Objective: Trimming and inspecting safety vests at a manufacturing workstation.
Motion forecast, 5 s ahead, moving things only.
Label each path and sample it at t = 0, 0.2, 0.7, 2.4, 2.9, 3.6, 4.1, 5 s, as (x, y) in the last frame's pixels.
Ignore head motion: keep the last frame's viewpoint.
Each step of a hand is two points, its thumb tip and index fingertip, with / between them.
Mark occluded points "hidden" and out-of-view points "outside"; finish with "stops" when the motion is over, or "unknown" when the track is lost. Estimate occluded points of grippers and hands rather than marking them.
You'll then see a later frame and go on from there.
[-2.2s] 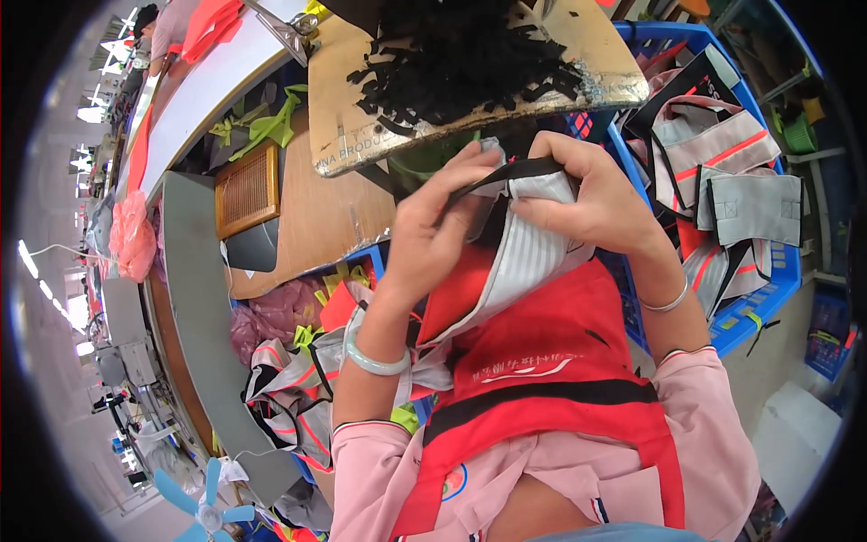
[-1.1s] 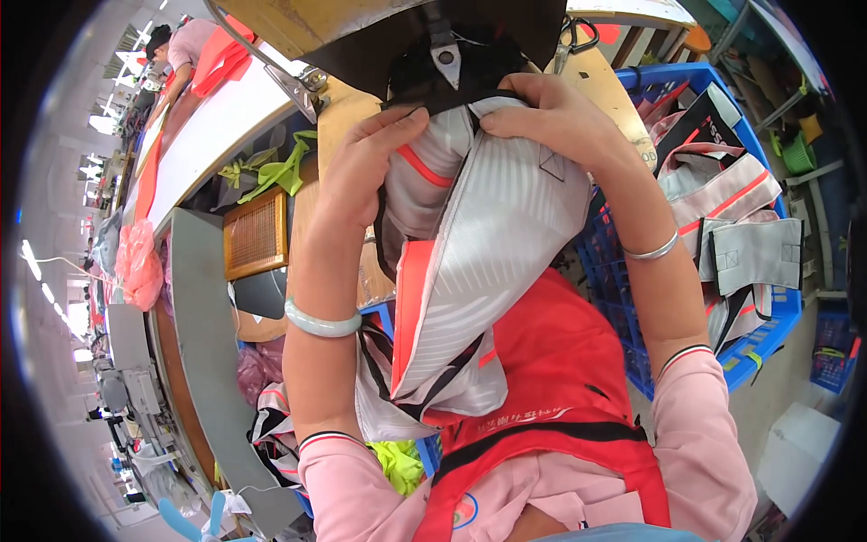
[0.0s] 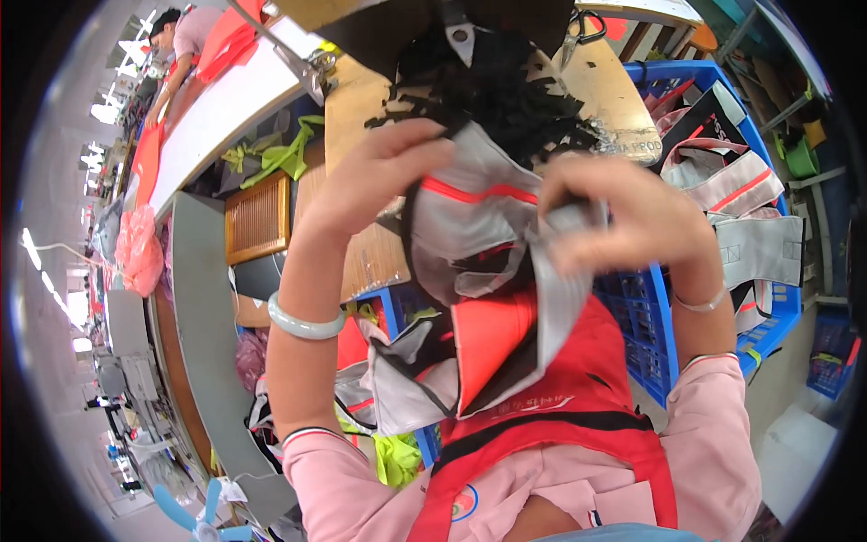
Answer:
grey and neon-orange safety vest: (494, 271) (487, 321) (562, 309) (520, 228) (510, 267) (566, 328) (518, 268) (498, 213)
left hand: (443, 143)/(442, 138) (548, 189)/(528, 193) (538, 253)/(541, 215) (429, 74)/(441, 83) (479, 163)/(471, 177) (510, 276)/(492, 262) (464, 165)/(441, 160) (435, 96)/(422, 95)
right hand: (551, 242)/(546, 198) (524, 306)/(509, 276) (578, 221)/(580, 206) (491, 78)/(496, 78) (566, 217)/(566, 195) (573, 246)/(565, 233) (537, 130)/(542, 130) (500, 64)/(504, 72)

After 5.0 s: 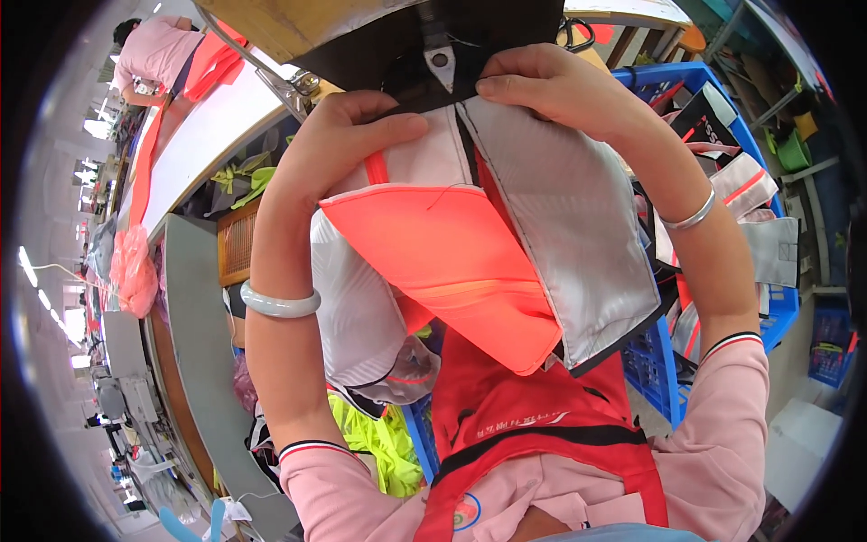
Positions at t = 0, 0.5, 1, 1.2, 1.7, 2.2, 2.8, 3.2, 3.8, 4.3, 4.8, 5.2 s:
grey and neon-orange safety vest: (488, 244) (505, 306) (635, 318) (653, 343) (596, 373) (580, 320) (566, 273) (567, 259) (709, 250) (747, 247) (731, 230) (731, 230)
grey and neon-orange safety vest: (363, 318) (363, 318) (363, 318) (363, 318) (455, 378) (426, 283) (419, 242) (417, 237) (447, 291) (519, 350) (520, 340) (530, 346)
left hand: (418, 127)/(406, 124) (409, 194)/(401, 193) (518, 266)/(504, 257) (584, 284)/(560, 277) (480, 333)/(471, 317) (439, 179)/(433, 175) (417, 116)/(422, 117) (409, 102)/(413, 102) (460, 192)/(461, 185) (582, 272)/(579, 252) (599, 268)/(599, 256) (567, 317)/(560, 298)
right hand: (484, 90)/(489, 96) (613, 162)/(617, 165) unknown

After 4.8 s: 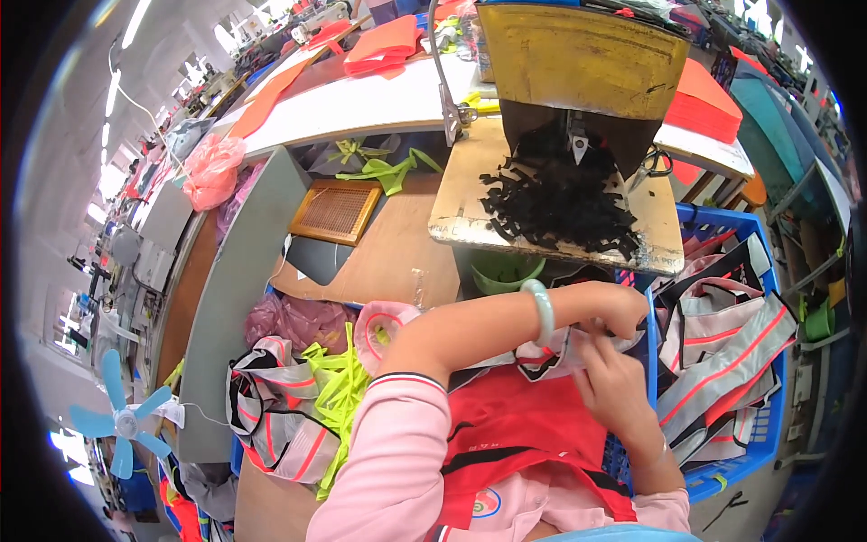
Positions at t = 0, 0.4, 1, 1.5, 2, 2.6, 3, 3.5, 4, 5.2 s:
grey and neon-orange safety vest: (549, 355) (551, 368) (537, 314) (546, 304) (564, 285) (558, 254) (557, 253) (557, 250) (550, 251) (574, 349)
left hand: (620, 334)/(622, 327) (585, 360)/(582, 350) (574, 336)/(591, 317) (561, 306)/(566, 306) (561, 233)/(562, 231) (563, 194)/(558, 193) (562, 182)/(555, 184) (559, 173)/(558, 174) (553, 160)/(551, 160) (589, 336)/(583, 332)
right hand: (580, 370)/(582, 344) (575, 364)/(584, 355) (605, 330)/(617, 326) (599, 310)/(609, 303) (600, 236)/(603, 246) (593, 210)/(603, 210) (589, 197)/(593, 196) (587, 185)/(589, 185) (588, 178)/(590, 174) (633, 329)/(654, 283)

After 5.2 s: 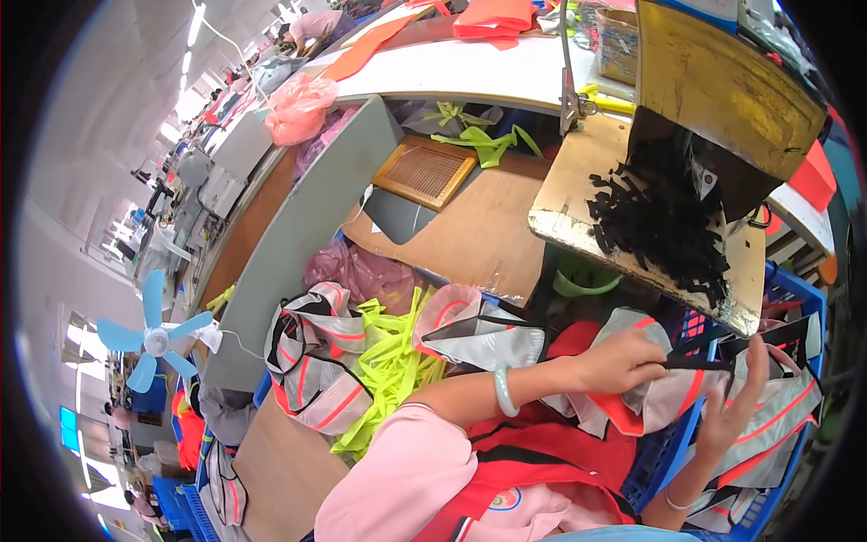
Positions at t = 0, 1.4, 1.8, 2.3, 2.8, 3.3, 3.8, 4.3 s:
grey and neon-orange safety vest: (643, 386) (639, 294) (643, 283) (642, 286) (649, 389) (641, 397) (655, 351) (651, 318)
left hand: (658, 375)/(654, 369) (678, 212)/(668, 221) (672, 199)/(667, 204) (669, 184)/(662, 187) (671, 329)/(676, 311) (672, 337)/(672, 326) (678, 251)/(670, 243) (676, 200)/(670, 200)
right hand: (701, 382)/(733, 342) (707, 230)/(698, 231) (701, 216)/(692, 214) (725, 215)/(713, 213) (680, 358)/(680, 342) (701, 357)/(712, 327) (710, 275)/(712, 271) (702, 223)/(703, 228)

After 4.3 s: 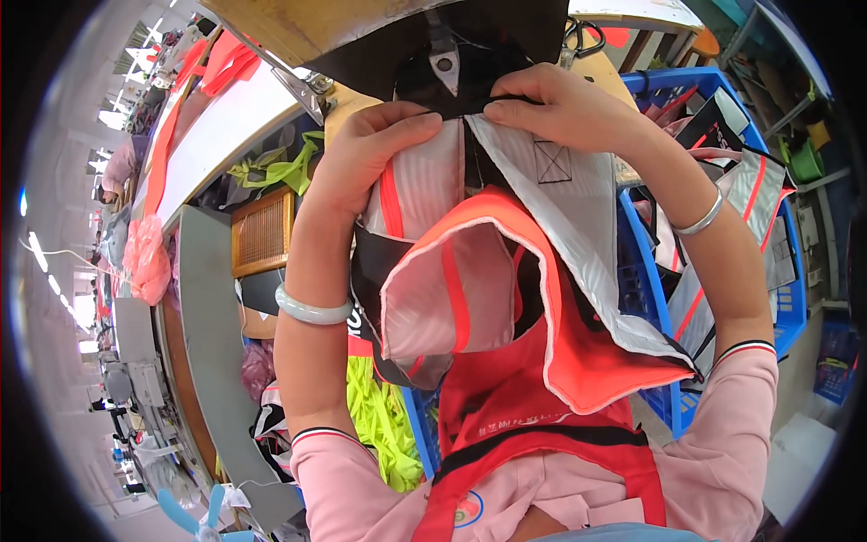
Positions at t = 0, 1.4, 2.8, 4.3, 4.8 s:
grey and neon-orange safety vest: (501, 264) (586, 308) (579, 290) hidden (718, 225)
grey and neon-orange safety vest: hidden hidden (408, 284) (459, 330) (458, 373)
left hand: (433, 119)/(436, 118) (569, 280)/(548, 263) (419, 153)/(423, 152) (489, 273)/(485, 261) (496, 303)/(484, 279)
right hand: (489, 115)/(503, 113) (506, 364)/(488, 335) (503, 134)/(517, 138) unknown

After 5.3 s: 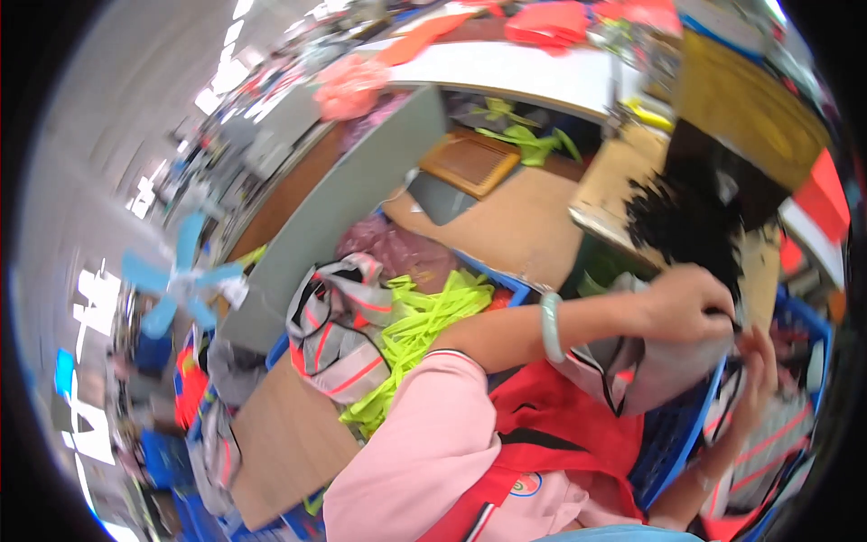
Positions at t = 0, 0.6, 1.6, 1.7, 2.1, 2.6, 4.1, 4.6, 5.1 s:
grey and neon-orange safety vest: (650, 363) (653, 300) (655, 279) (657, 278) (657, 280) (659, 320) (657, 306) (666, 282) (643, 323)
left hand: (722, 324)/(722, 316) (698, 259)/(694, 251) (700, 201)/(698, 199) (699, 199)/(698, 196) (698, 195)/(697, 190) (661, 288)/(665, 266) (692, 216)/(689, 231) (697, 186)/(697, 201) (672, 239)/(668, 252)
right hand: (748, 339)/(750, 319) (720, 259)/(715, 257) (719, 208)/(711, 210) (720, 204)/(712, 208) (733, 207)/(722, 204) (698, 318)/(690, 307) (716, 244)/(705, 246) (720, 213)/(711, 214) (700, 306)/(695, 290)

